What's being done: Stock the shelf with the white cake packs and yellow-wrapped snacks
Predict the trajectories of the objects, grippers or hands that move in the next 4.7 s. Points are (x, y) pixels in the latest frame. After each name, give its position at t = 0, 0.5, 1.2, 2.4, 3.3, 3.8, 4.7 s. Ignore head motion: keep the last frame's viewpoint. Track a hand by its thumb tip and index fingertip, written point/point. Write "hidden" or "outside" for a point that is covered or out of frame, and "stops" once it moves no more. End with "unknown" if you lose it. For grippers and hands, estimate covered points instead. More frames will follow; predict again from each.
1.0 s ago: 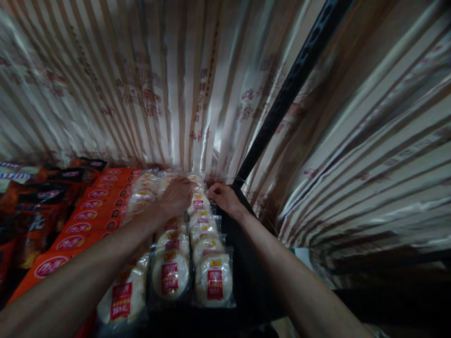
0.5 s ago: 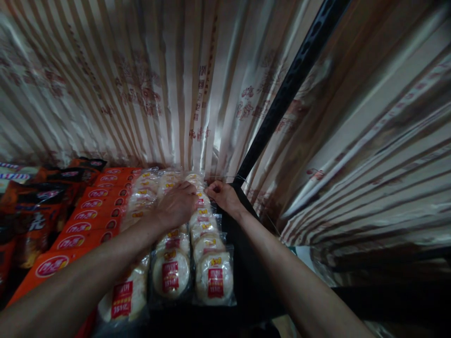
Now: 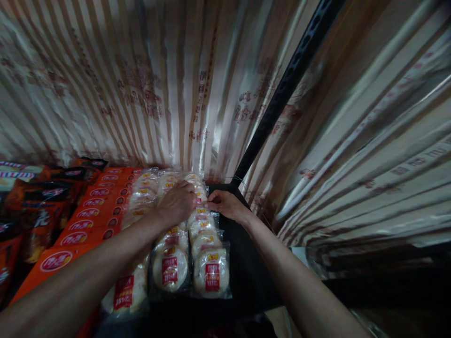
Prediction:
left hand: (196, 202)/(193, 206) (188, 196)/(197, 198) (197, 208)/(199, 213) (196, 209)/(200, 212) (198, 223)/(199, 227) (193, 226)/(200, 228) (198, 228)/(202, 228)
right hand: (204, 206)/(209, 204) (204, 201)/(205, 202) (203, 198)/(205, 200) (210, 207)/(210, 211) (215, 205)/(219, 209) (213, 235)/(218, 234) (213, 221)/(216, 222)

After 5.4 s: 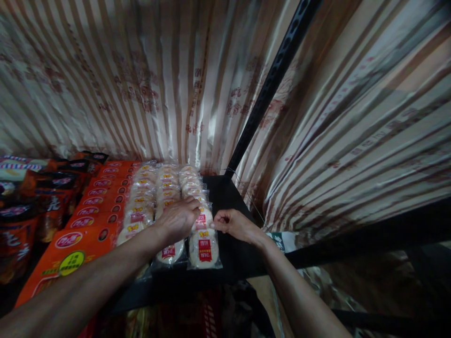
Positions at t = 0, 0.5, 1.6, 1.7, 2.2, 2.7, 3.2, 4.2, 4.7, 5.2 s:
white rice cake pack with red label: (204, 249) (205, 236) (204, 234) (204, 234) (200, 235) stops
left hand: (194, 218)/(199, 219) (195, 215)/(198, 216) (201, 256)/(209, 238) (198, 252)/(207, 235) (170, 206)/(167, 189) (170, 208)/(165, 187) (167, 207)/(163, 188) (215, 251)/(220, 230) (210, 247)/(216, 229) (210, 249)/(216, 231)
right hand: (209, 226)/(216, 229) (212, 214)/(216, 218) (218, 192)/(214, 185) (217, 190)/(214, 183) (185, 184)/(187, 172) (161, 183)/(161, 173) (157, 182)/(160, 174) unknown

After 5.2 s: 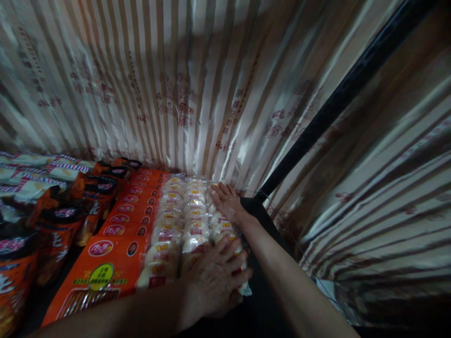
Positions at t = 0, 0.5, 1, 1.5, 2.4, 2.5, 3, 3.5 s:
left hand: (247, 297)/(251, 272) (251, 315)/(256, 281) outside/(208, 305) outside/(177, 301) outside/(181, 296) outside/(181, 297) outside/(181, 298) outside/(174, 294)

